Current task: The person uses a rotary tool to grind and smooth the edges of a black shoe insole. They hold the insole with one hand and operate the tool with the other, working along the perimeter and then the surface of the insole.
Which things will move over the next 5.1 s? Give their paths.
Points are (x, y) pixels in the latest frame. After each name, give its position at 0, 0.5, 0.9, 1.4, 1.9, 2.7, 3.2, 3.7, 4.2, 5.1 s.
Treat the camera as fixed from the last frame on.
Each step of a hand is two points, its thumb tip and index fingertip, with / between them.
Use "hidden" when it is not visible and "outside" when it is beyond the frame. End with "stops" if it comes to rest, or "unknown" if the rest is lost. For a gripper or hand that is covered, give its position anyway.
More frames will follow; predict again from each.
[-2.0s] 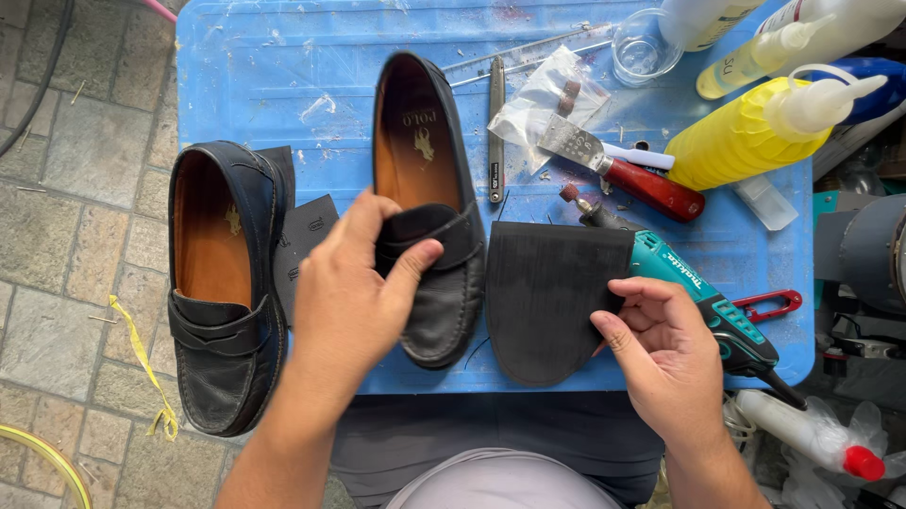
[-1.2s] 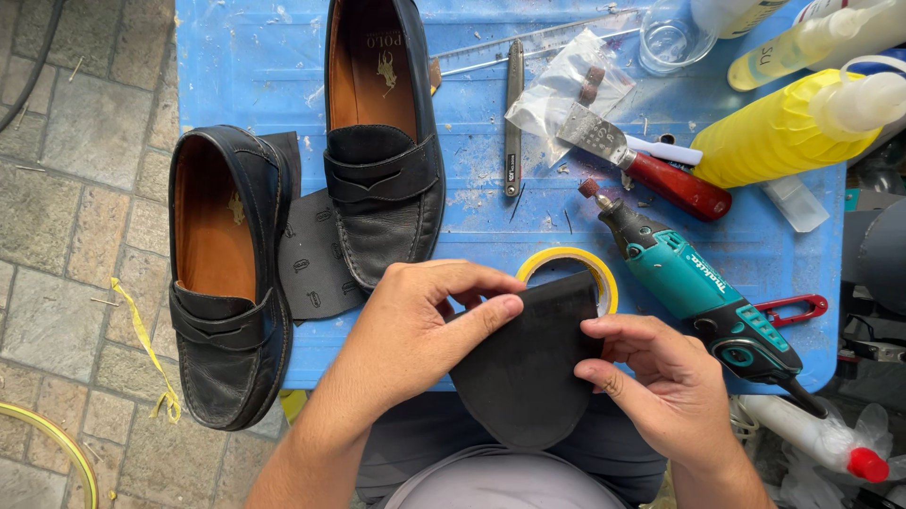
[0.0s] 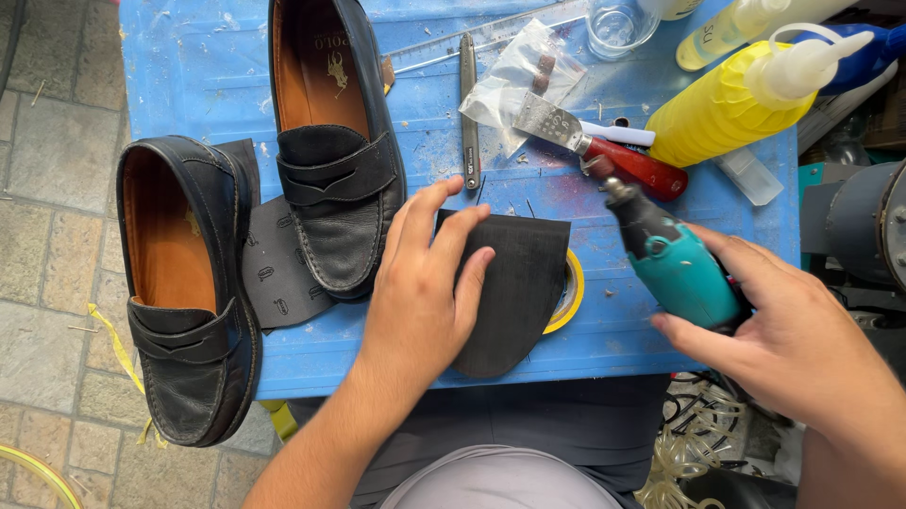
black insole piece: (503, 293) (496, 297) (496, 297) (505, 302) (502, 296) (503, 293) (507, 306) (511, 316) (490, 332) (472, 298)
teal rotary tool: (685, 277) (684, 305) (685, 326) (727, 285) (678, 265) (665, 289) (724, 262) (737, 276) (683, 261) (622, 247)
left hand: (484, 257)/(477, 221) (638, 461)/(637, 385) (639, 471)/(633, 420) (539, 245)/(541, 224) (536, 225)/(540, 219) (534, 218)/(535, 217) (529, 237)/(532, 231) (554, 263)/(543, 241) (526, 267)/(520, 253) (495, 217)/(494, 212)
right hand: (670, 333)/(689, 238) (687, 304)/(652, 259) (721, 320)/(667, 262) (692, 328)/(720, 243) (649, 300)/(670, 225) (644, 321)/(653, 250) (676, 302)/(707, 222) (697, 314)/(716, 240) (641, 299)/(671, 227) (600, 283)/(616, 209)

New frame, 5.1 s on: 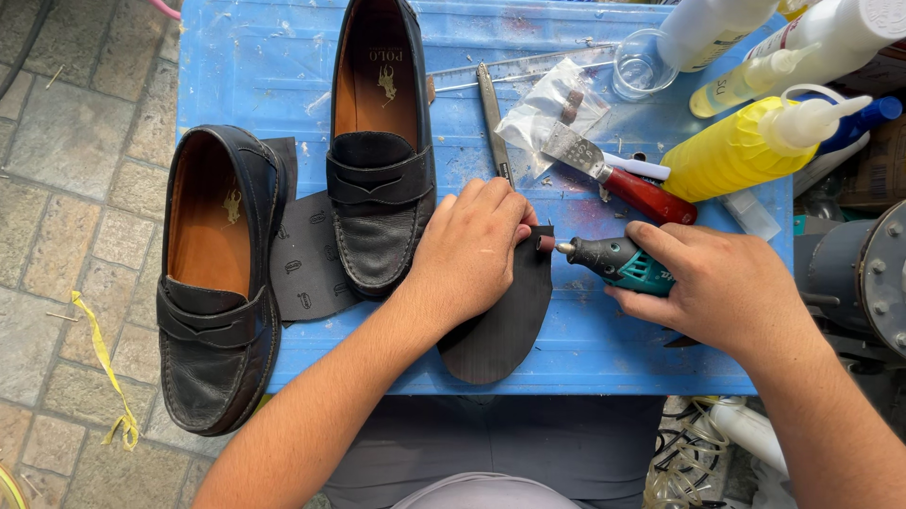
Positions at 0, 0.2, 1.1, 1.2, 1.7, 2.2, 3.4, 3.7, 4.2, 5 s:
teal rotary tool: (640, 267) (638, 276) (641, 286) (639, 267) (636, 303) (640, 311) (638, 279) (636, 280) (634, 287) (645, 282)
right hand: (617, 299)/(636, 232) (616, 307)/(631, 243) (620, 314)/(632, 252) (620, 298)/(639, 235) (613, 329)/(616, 260) (622, 335)/(626, 270) (627, 306)/(633, 245) (620, 305)/(633, 248) (616, 316)/(627, 253) (624, 311)/(642, 248)

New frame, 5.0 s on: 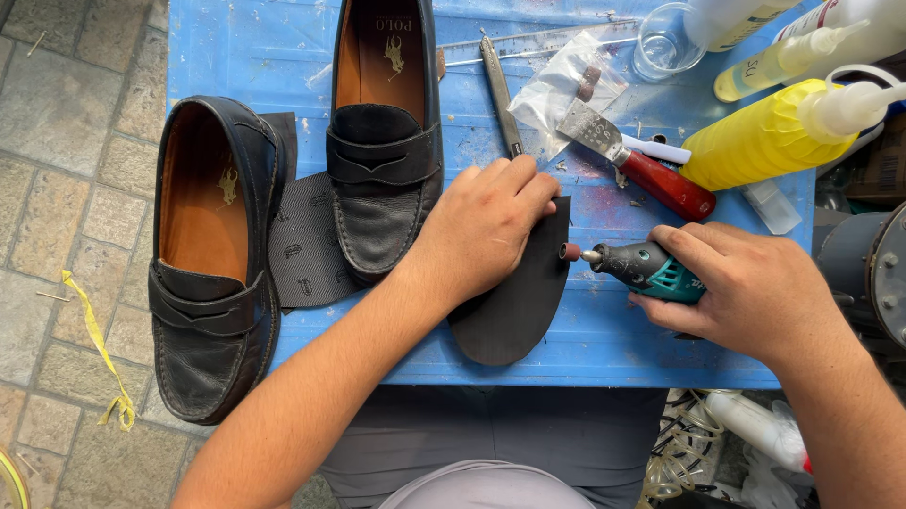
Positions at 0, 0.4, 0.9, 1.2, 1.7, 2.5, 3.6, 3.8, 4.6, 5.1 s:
teal rotary tool: (664, 274) (652, 275) (657, 284) (657, 298) (660, 301) (648, 256) (645, 281) (646, 266) (646, 308) (686, 287)
left hand: (547, 210)/(545, 197) (542, 212)/(538, 201) (536, 207)/(545, 200) (531, 208)/(544, 200) (523, 207)/(542, 199) (534, 214)/(544, 212) (535, 214)/(543, 210) (532, 216)/(544, 213) (533, 215)/(544, 209) (665, 410)/(638, 333)
right hand: (640, 304)/(663, 239) (636, 306)/(648, 239) (636, 308)/(656, 249) (639, 316)/(650, 257) (642, 324)/(651, 262) (627, 287)/(649, 216) (626, 312)/(643, 247) (632, 301)/(653, 231) (626, 335)/(634, 268) (685, 233)/(655, 240)

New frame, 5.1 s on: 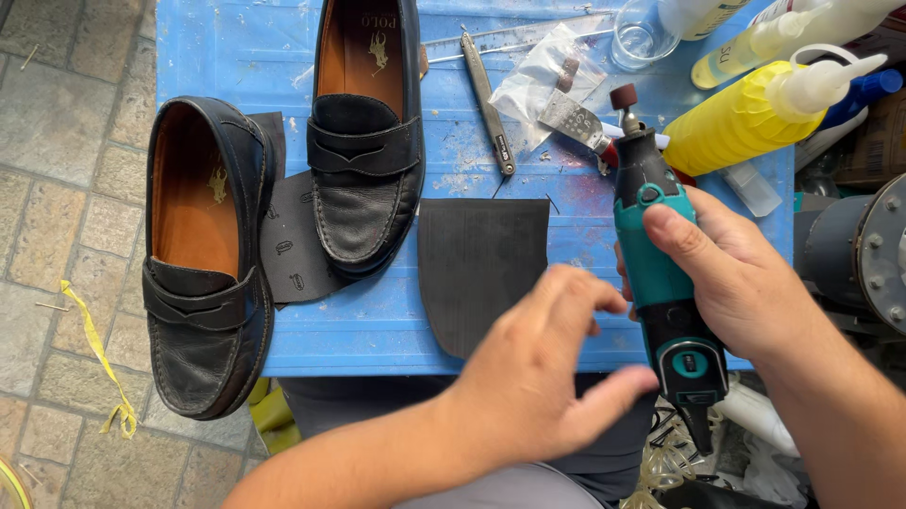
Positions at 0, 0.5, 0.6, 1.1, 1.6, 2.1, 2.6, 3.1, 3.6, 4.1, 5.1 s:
teal rotary tool: (662, 266) (654, 267) (660, 266) (709, 272) (720, 251) (637, 240) (621, 254) (636, 269) (620, 299) (625, 292) (837, 245)
red thread snips: (688, 316) (688, 316) (688, 316) (688, 316) (688, 316) (688, 316) (688, 316) (688, 316) (688, 316) (706, 305) (742, 283)
left hand: (641, 381)/(614, 309) (666, 379)/(626, 343) (668, 380)/(626, 344) (670, 406)/(664, 343) (623, 403)/(628, 357) (519, 203)/(521, 199) (516, 202)/(517, 197) (516, 202)/(515, 197) (510, 203)/(512, 199) (512, 201)/(512, 199) (719, 265)/(736, 236)
right hand: (659, 213)/(633, 222) (657, 223)/(629, 231) (663, 222)/(636, 227) (692, 257)/(680, 226) (684, 278)/(699, 216) (615, 274)/(641, 202) (604, 283)/(621, 221) (612, 297)/(640, 230) (596, 326)/(611, 266) (602, 317)/(620, 255) (771, 271)/(823, 209)

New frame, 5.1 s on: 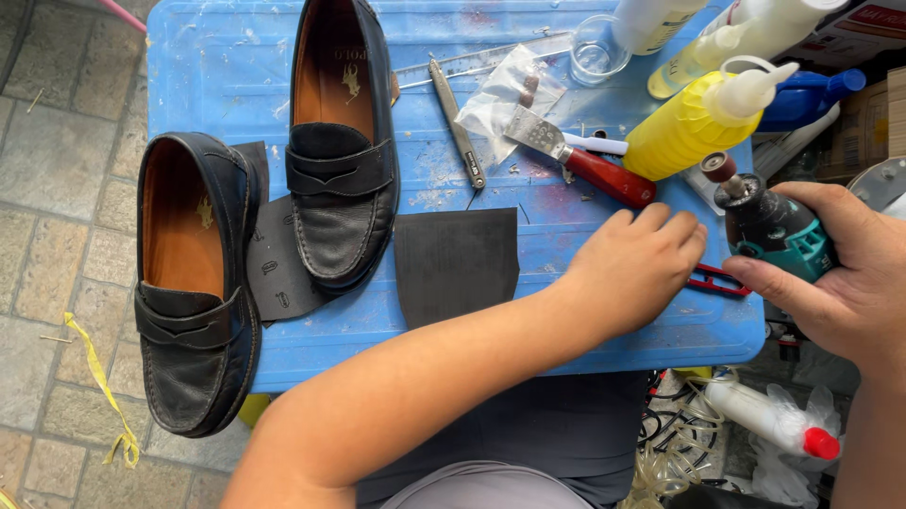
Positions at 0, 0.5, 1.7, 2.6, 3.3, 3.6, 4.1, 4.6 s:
black insole piece: (456, 276) (456, 276) (461, 288) stops
teal rotary tool: (783, 238) (824, 271) (591, 235) (587, 234) (589, 248) (584, 311) (593, 322) (595, 251)
red thread snips: (701, 279) (630, 269) (532, 78) stops
left hand: (678, 263)/(692, 234) (602, 277)/(615, 255) (481, 207)/(480, 199) (472, 214)/(479, 210) stops
right hand: (727, 266)/(768, 205) (764, 300)/(796, 226) (566, 271)/(585, 203) (568, 267)/(589, 199) (569, 278)/(587, 218) (564, 336)/(567, 276) (576, 345)/(580, 286) (572, 282)/(595, 220)

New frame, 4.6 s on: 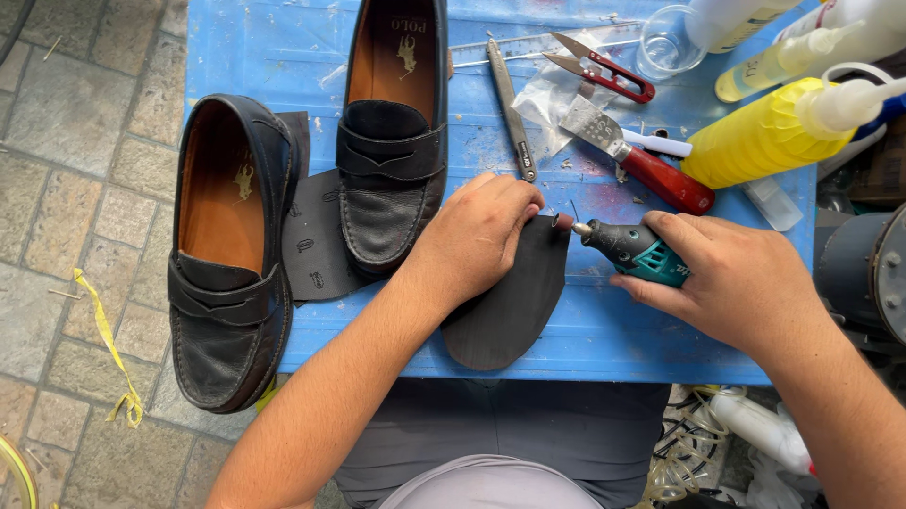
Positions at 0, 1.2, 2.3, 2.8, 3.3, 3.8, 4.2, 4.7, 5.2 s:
teal rotary tool: (653, 259) (640, 272) (637, 279) (641, 298) (651, 309) (641, 345) (637, 354) (640, 346) (635, 280)
right hand: (624, 289)/(655, 225) (613, 302)/(639, 242) (613, 304)/(640, 250) (616, 324)/(641, 264) (620, 334)/(654, 276) (620, 369)/(630, 304) (618, 374)/(630, 314) (613, 370)/(626, 304) (611, 308)/(634, 248)

